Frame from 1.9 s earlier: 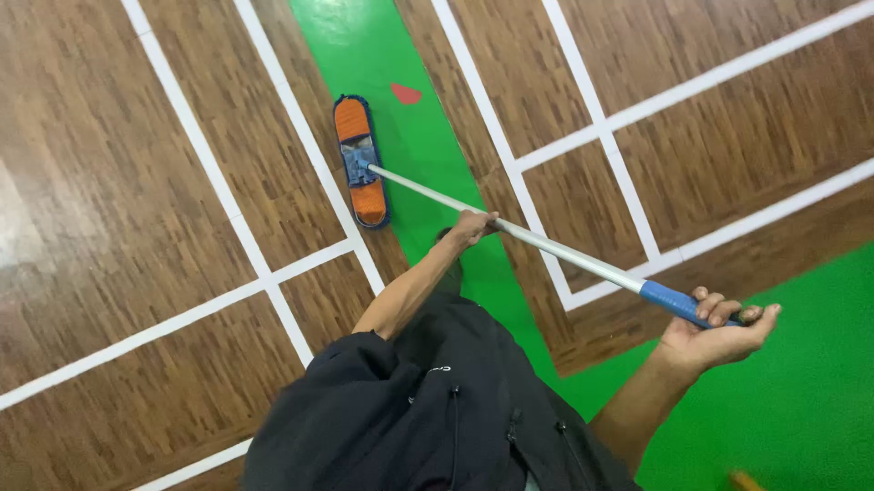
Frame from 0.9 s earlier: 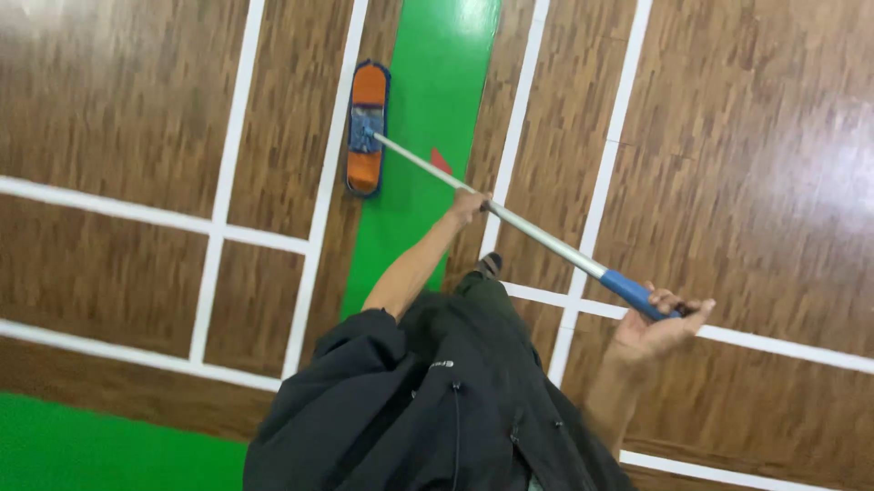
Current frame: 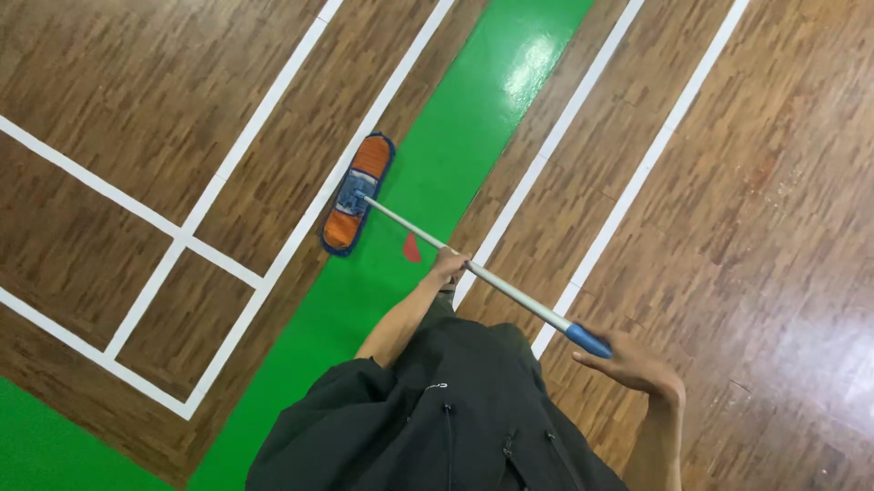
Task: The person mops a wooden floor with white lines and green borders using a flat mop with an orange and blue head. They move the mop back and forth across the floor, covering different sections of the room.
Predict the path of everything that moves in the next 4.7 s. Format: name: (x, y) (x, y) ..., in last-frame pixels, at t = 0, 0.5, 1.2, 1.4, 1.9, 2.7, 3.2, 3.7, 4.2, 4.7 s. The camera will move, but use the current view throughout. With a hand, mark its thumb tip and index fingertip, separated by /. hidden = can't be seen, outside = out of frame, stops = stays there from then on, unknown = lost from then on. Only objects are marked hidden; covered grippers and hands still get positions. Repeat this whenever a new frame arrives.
flat mop with orange and blue head: (437, 243) (474, 240) (484, 249) (470, 248) (407, 212) (373, 193) (419, 191) (373, 157) (283, 122) (272, 126)
left hand: (471, 256)/(463, 258) (494, 235)/(495, 241) (549, 269)/(520, 265) (541, 261)/(510, 269) (509, 265)/(484, 263) (481, 264)/(454, 231) (508, 221)/(495, 209) (465, 199)/(461, 172) (382, 190)/(354, 175) (375, 197)/(343, 173)
right hand: (573, 359)/(570, 327) (611, 321)/(600, 302) (598, 315)/(588, 295) (577, 312)/(567, 295) (496, 251)/(493, 240) (470, 239)/(466, 228) (536, 238)/(521, 212) (464, 196)/(450, 174) (366, 152)/(357, 127) (360, 165)/(355, 153)

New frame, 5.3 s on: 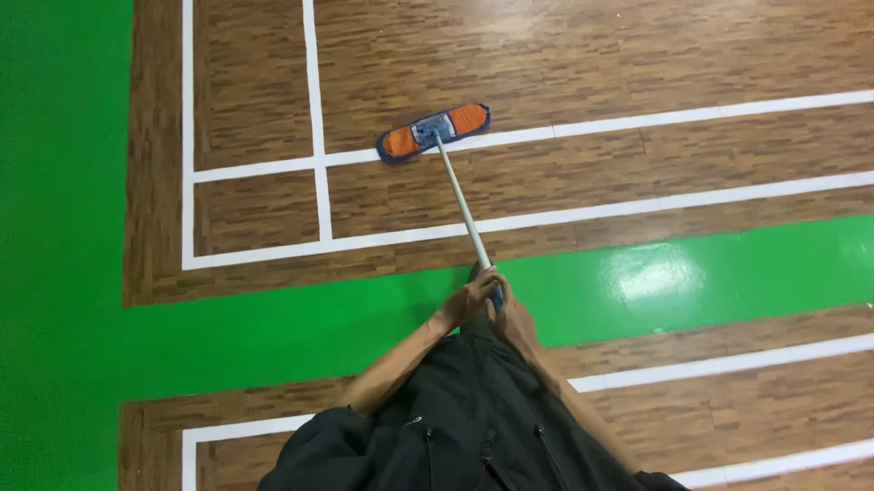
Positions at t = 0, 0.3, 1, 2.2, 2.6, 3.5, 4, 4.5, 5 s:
flat mop with orange and blue head: (462, 202) (454, 164) (446, 72) (462, 28) outside (442, 32) outside outside (441, 8)
left hand: (490, 296)/(502, 284) (467, 255)/(481, 228) (463, 202)/(452, 169) (494, 112)/(502, 100) (465, 48)/(467, 25) (465, 94)/(466, 99) (446, 40)/(449, 54) (443, 35)/(446, 45) (475, 74)/(478, 86)
right hand: (486, 300)/(495, 273) (465, 247)/(466, 219) (467, 125)/(457, 125) (483, 102)/(472, 88) (460, 54)/(473, 64) (461, 83)/(471, 83) (438, 44)/(444, 46) (441, 19)/(446, 25) (469, 74)/(478, 68)

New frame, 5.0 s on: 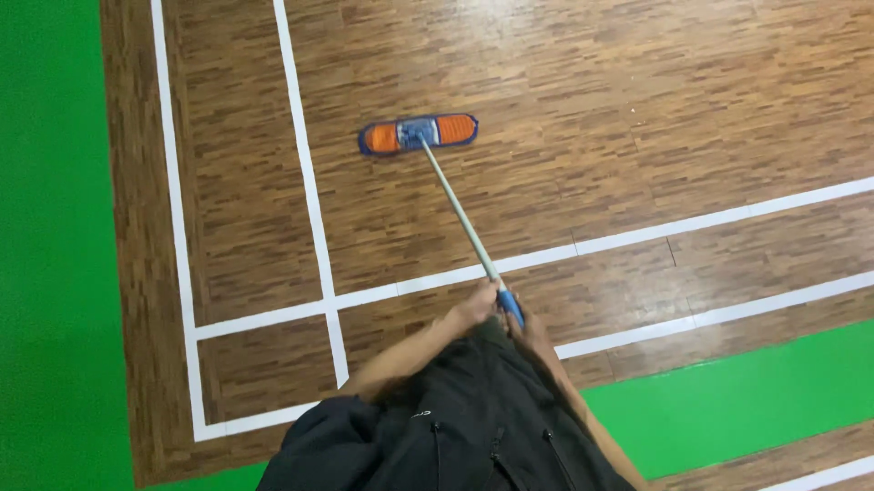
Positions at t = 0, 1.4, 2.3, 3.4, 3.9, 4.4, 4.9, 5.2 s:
flat mop with orange and blue head: (460, 214) (442, 78) (444, 70) (418, 31) (434, 73) (417, 28) outside (402, 2)
left hand: (503, 278)/(506, 282) (479, 140)/(479, 142) (482, 129)/(480, 134) (452, 92)/(448, 96) (478, 125)/(472, 131) (452, 87)/(448, 92) (433, 44)/(430, 51) (444, 76)/(441, 80)
right hand: (505, 314)/(512, 296) (473, 144)/(478, 128) (483, 127)/(488, 121) (447, 92)/(453, 85) (476, 153)/(482, 144) (442, 85)/(451, 78) (418, 43)/(427, 40) (430, 69)/(440, 65)

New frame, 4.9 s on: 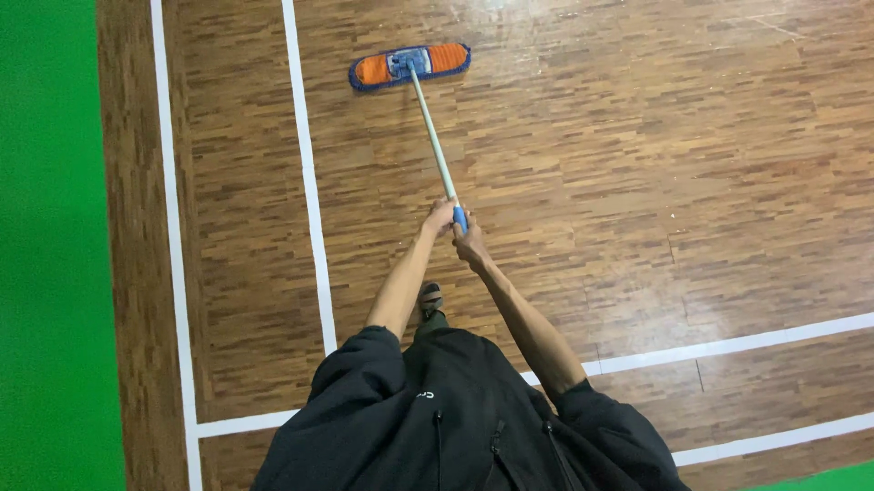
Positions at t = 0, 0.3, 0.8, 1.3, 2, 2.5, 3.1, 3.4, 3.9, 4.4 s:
flat mop with orange and blue head: (436, 142) (439, 162) (432, 180) (419, 124) (419, 81) (440, 149) (426, 117) (419, 88) (405, 76) (419, 101)
left hand: (468, 196)/(464, 195) (480, 236)/(475, 232) (463, 251)/(460, 251) (449, 186)/(446, 188) (448, 156)/(441, 158) (490, 221)/(481, 217) (464, 174)/(463, 179) (448, 166)/(444, 174) (423, 160)/(431, 175) (460, 156)/(459, 159)
right hand: (455, 223)/(464, 211) (469, 268)/(479, 252) (462, 284)/(469, 268) (436, 213)/(445, 203) (439, 168)/(444, 161) (483, 261)/(490, 245) (456, 206)/(465, 192) (453, 166)/(461, 159) (434, 155)/(437, 159) (458, 193)/(469, 186)

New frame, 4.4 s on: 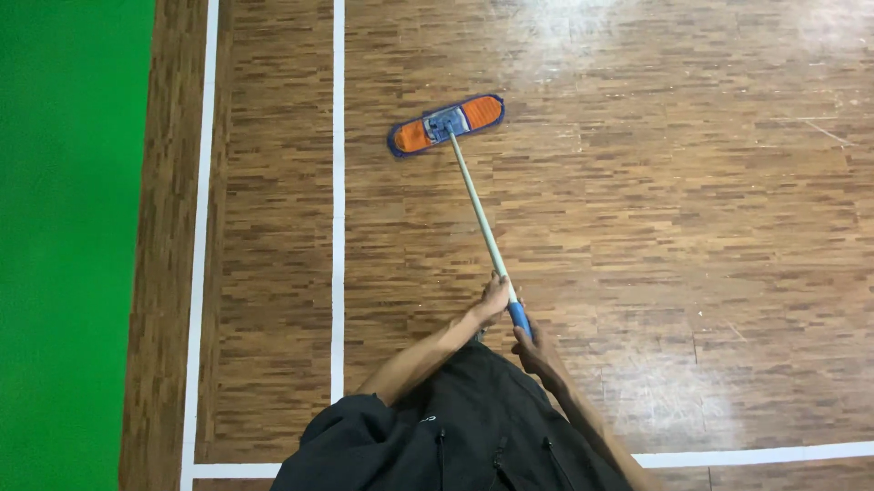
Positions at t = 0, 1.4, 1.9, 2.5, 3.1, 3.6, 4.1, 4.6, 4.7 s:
flat mop with orange and blue head: (482, 217) (490, 189) (479, 163) (465, 73) (467, 118) (454, 84) (454, 21) (449, 73) (452, 83)
left hand: (516, 275)/(512, 271) (532, 239)/(519, 242) (514, 222)/(493, 216) (489, 144)/(482, 152) (502, 201)/(499, 208) (482, 153)/(476, 160) (448, 124)/(443, 136) (469, 132)/(464, 130) (473, 169)/(485, 145)
right hand: (515, 328)/(524, 313) (521, 279)/(525, 272) (507, 249)/(503, 248) (481, 144)/(480, 143) (504, 215)/(509, 214) (471, 156)/(478, 156) (472, 90)/(470, 93) (468, 156)/(473, 160) (473, 167)/(481, 169)

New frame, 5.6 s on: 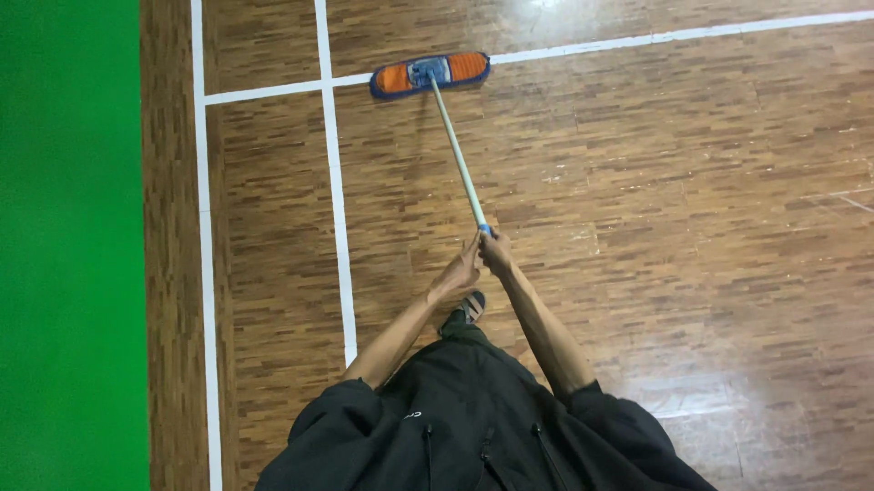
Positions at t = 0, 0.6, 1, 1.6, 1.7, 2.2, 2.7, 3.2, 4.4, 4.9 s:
flat mop with orange and blue head: (457, 151) (480, 172) (479, 178) (446, 103) (442, 85) (434, 36) (448, 74) (439, 42) (448, 40) outside
left hand: (473, 275)/(480, 230) (501, 252)/(523, 232) (500, 257)/(509, 243) (458, 209)/(455, 182) (452, 206)/(449, 180) (427, 158)/(426, 129) (477, 164)/(487, 151) (462, 129)/(467, 116) (469, 123)/(483, 93) (462, 67)/(470, 25)
right hand: (481, 230)/(485, 226) (515, 266)/(520, 259) (513, 273)/(518, 267) (472, 175)/(474, 173) (467, 156)/(470, 155) (458, 104)/(462, 105) (484, 167)/(490, 164) (463, 123)/(469, 124) (481, 120)/(486, 124) (470, 41)/(474, 48)

